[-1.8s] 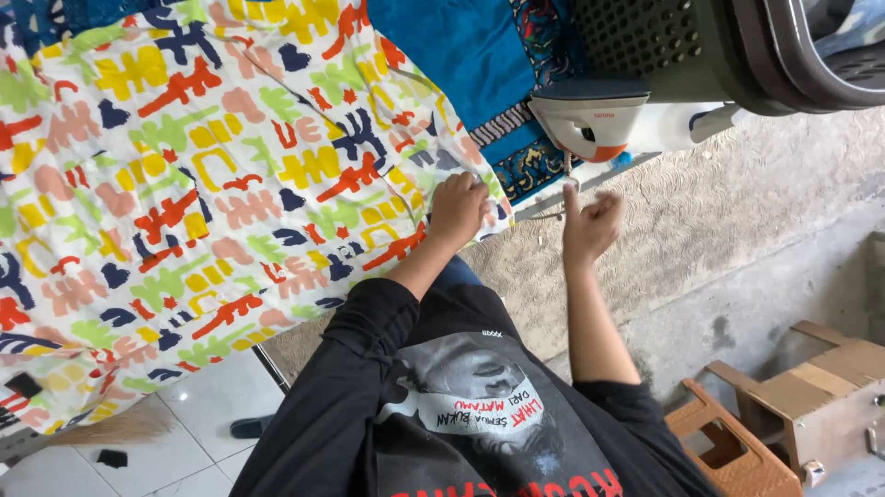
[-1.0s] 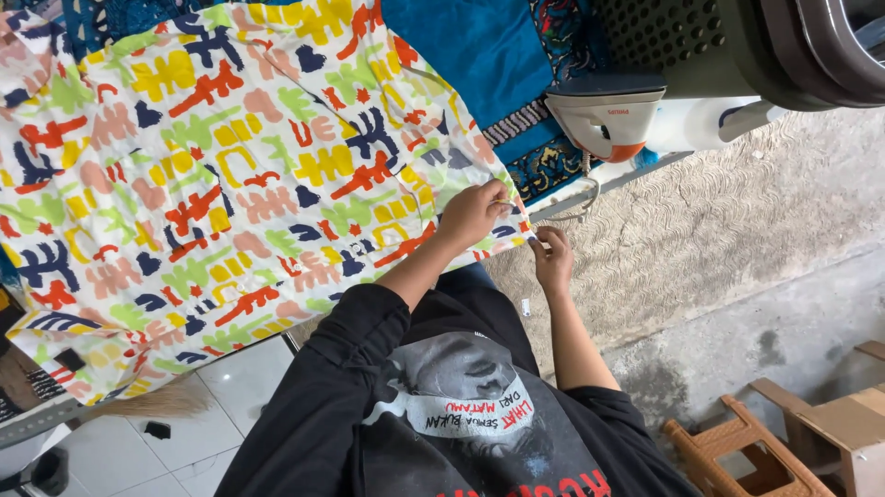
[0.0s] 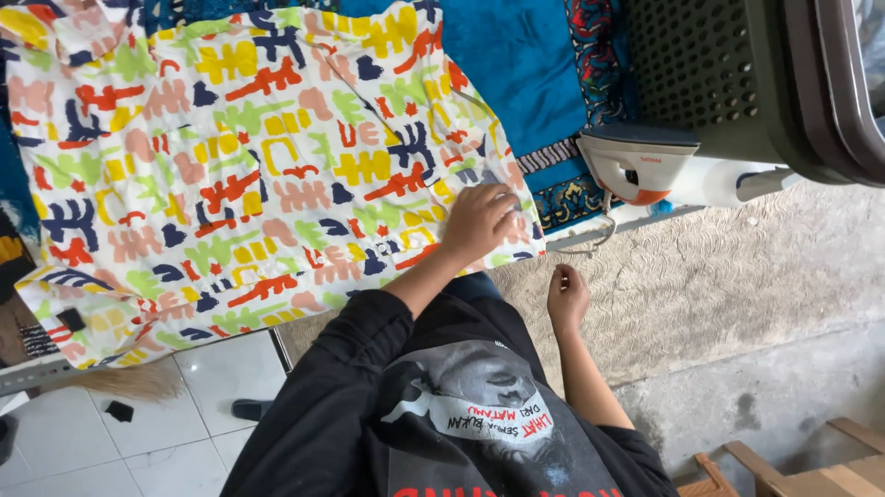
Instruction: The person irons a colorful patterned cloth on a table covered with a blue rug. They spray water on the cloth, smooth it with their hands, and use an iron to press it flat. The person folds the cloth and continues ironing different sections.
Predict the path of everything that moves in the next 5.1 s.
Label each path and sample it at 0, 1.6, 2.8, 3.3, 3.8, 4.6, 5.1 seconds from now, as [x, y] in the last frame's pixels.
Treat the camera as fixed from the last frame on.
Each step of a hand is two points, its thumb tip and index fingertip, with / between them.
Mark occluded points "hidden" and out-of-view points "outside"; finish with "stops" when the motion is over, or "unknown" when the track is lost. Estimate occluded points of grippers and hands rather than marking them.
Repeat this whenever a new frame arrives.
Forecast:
left hand: [512, 213]/[518, 200] [430, 36]/[419, 27] unknown
right hand: [558, 272]/[559, 267] [486, 59]/[488, 50] [475, 175]/[493, 171] [525, 198]/[528, 194] [529, 207]/[528, 211] stops

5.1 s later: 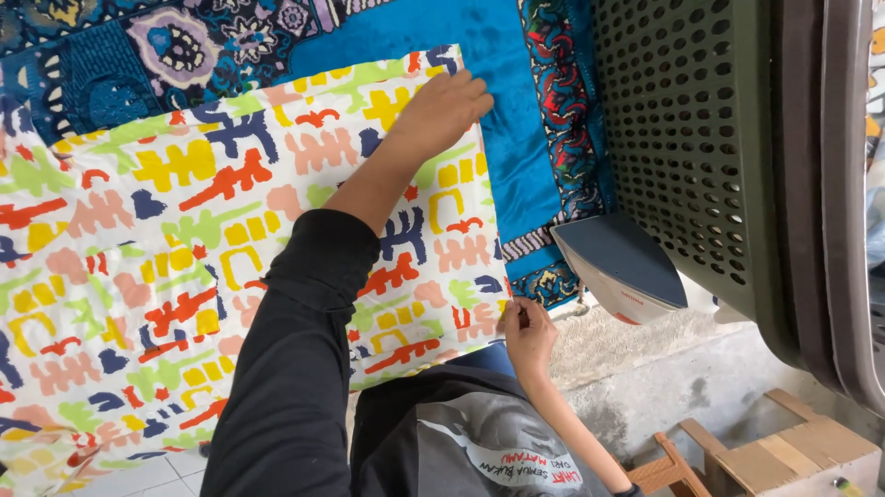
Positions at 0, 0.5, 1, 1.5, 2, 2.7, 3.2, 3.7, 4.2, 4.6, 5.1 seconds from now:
white shirt with colorful pattern: [219, 276] [217, 276] [219, 278] [219, 276] [219, 276] [219, 276] [219, 276] [219, 276] [219, 276] [202, 270] [212, 270]
left hand: [466, 118]/[486, 102] [457, 48]/[442, 31] [470, 41]/[457, 30] [430, 184]/[432, 167] [439, 281]/[431, 248] [181, 344]/[138, 331] [100, 170]/[58, 131] outside outside outside outside
right hand: [514, 303]/[512, 300] [457, 289]/[470, 253] [459, 283]/[493, 244] [448, 245]/[450, 229] [427, 262]/[438, 228] [424, 274]/[439, 230] [403, 89]/[419, 46] [388, 90]/[411, 47] outside outside outside

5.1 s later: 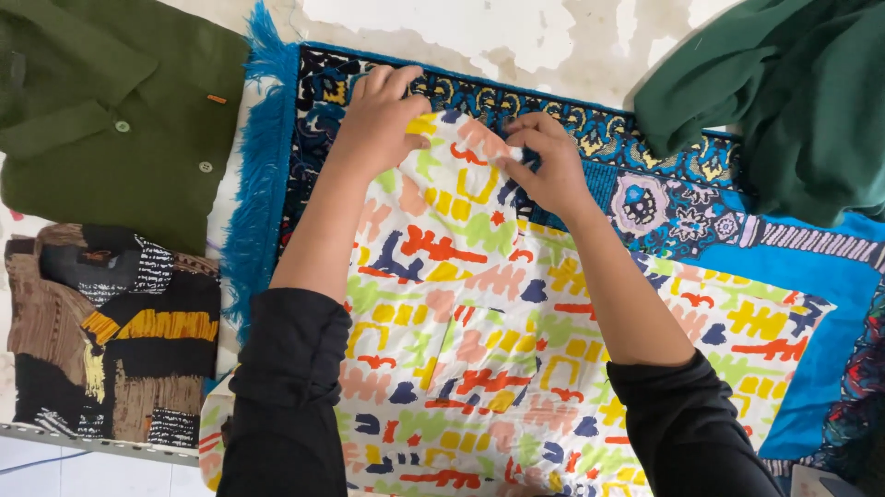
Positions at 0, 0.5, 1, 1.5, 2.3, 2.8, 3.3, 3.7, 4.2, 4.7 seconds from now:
left hand: [424, 134]/[421, 114] [403, 190]/[400, 169] [396, 163]/[417, 148] [374, 112]/[381, 109] [324, 202]/[316, 181] [299, 231]/[303, 224] [383, 252]/[359, 208] [389, 278]/[369, 243] [514, 412]/[504, 372] outside
right hand: [499, 163]/[507, 155] [525, 193]/[525, 189] [535, 189]/[532, 178] [536, 173]/[542, 172] [476, 169]/[482, 122] [469, 169]/[483, 114] [489, 171]/[497, 119] [637, 420]/[673, 393] [683, 476]/[719, 448] outside

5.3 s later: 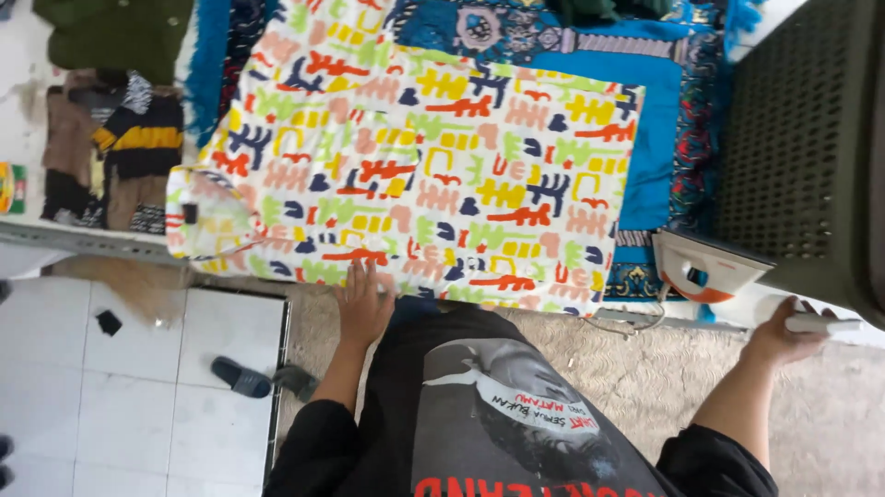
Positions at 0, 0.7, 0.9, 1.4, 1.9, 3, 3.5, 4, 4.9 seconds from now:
white shirt with colorful pattern: [418, 163] [418, 163] [418, 163] [426, 160] [417, 161] [432, 165] [438, 166] [424, 160] [424, 160]
white spray bottle: [781, 315] [423, 316] [372, 303] [329, 294] [318, 277] [329, 283] [358, 292] [393, 318] [486, 313]
left hand: [394, 290]/[370, 260] [239, 214]/[226, 210] [236, 197]/[220, 198] [219, 178]/[225, 182] [193, 170]/[180, 169] [234, 113]/[220, 107] [247, 109]/[239, 108] [259, 119]/[253, 98] [349, 264]/[363, 229]
right hand: [817, 310]/[830, 309] [424, 321]/[425, 312] [379, 305]/[380, 292] [342, 296]/[345, 283] [327, 283]/[330, 268] [337, 285]/[342, 272] [371, 283]/[383, 277] [397, 308]/[407, 305] [497, 298]/[507, 296]

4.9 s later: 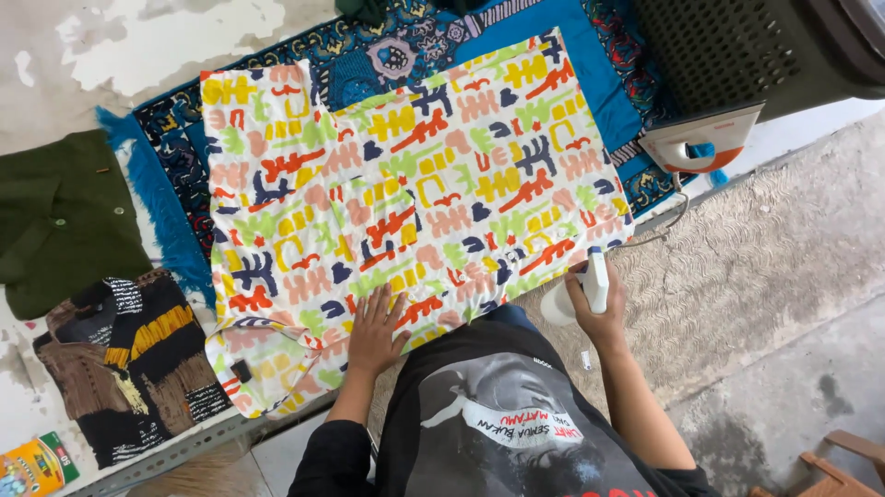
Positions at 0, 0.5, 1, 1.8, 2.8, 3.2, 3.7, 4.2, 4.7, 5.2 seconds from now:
white and orange iron: [700, 142] [700, 142] [700, 142] [700, 142] [712, 141] [646, 143] [455, 227] [444, 238] [462, 246] [462, 236]
white spray bottle: [575, 294] [631, 295] [658, 258] [779, 202] [791, 133] stops
left hand: [414, 329]/[406, 292] [430, 323]/[411, 290] [514, 281]/[500, 249] [529, 281]/[521, 247] [416, 312]/[386, 309] [375, 327]/[346, 323] [353, 316]/[323, 306] stops
right hand: [573, 276]/[580, 269] [615, 293]/[619, 282] [644, 252]/[649, 241] [789, 182]/[833, 171] [671, 171]/[719, 152] [658, 168]/[670, 152] [481, 233]/[476, 216] [471, 245]/[470, 228] [487, 257]/[489, 239] [484, 248]/[487, 229]

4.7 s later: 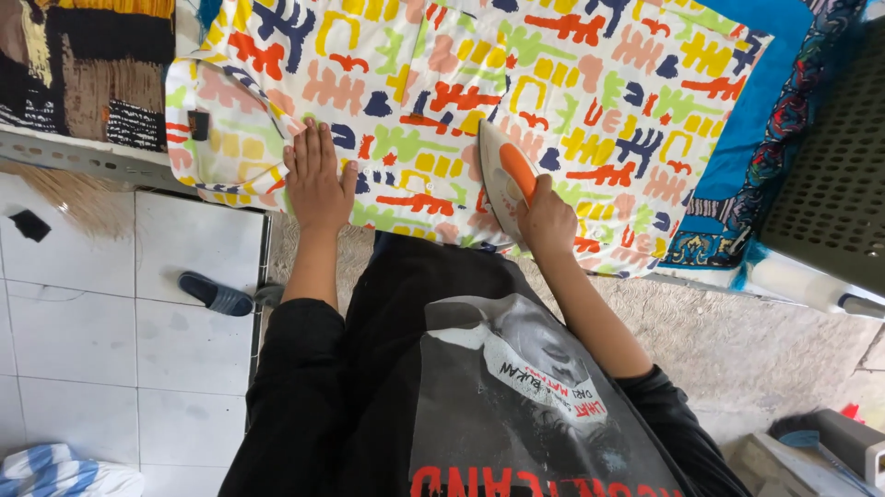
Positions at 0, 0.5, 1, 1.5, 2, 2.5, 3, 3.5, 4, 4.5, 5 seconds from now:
white and orange iron: [507, 177] [516, 166] [566, 167] [664, 208] [682, 218] [712, 233] [688, 212] [613, 220] [630, 228] [639, 240] [636, 195]
left hand: [353, 161]/[325, 127] [353, 162]/[325, 126] [353, 161]/[324, 125] [352, 160]/[322, 124] [547, 270]/[555, 254] [639, 255]/[640, 253] [640, 288]/[630, 287] [532, 240]/[527, 210] [530, 239]/[521, 208] [532, 240]/[521, 206] [528, 244]/[512, 211]
right hand: [522, 205]/[537, 190] [525, 195]/[543, 179] [580, 189]/[594, 173] [669, 224]/[684, 217] [691, 240]/[706, 229] [720, 247]/[734, 239] [703, 225]/[709, 207] [645, 208]/[626, 196] [655, 225]/[645, 206] [652, 246]/[658, 224] [648, 201]/[646, 178]

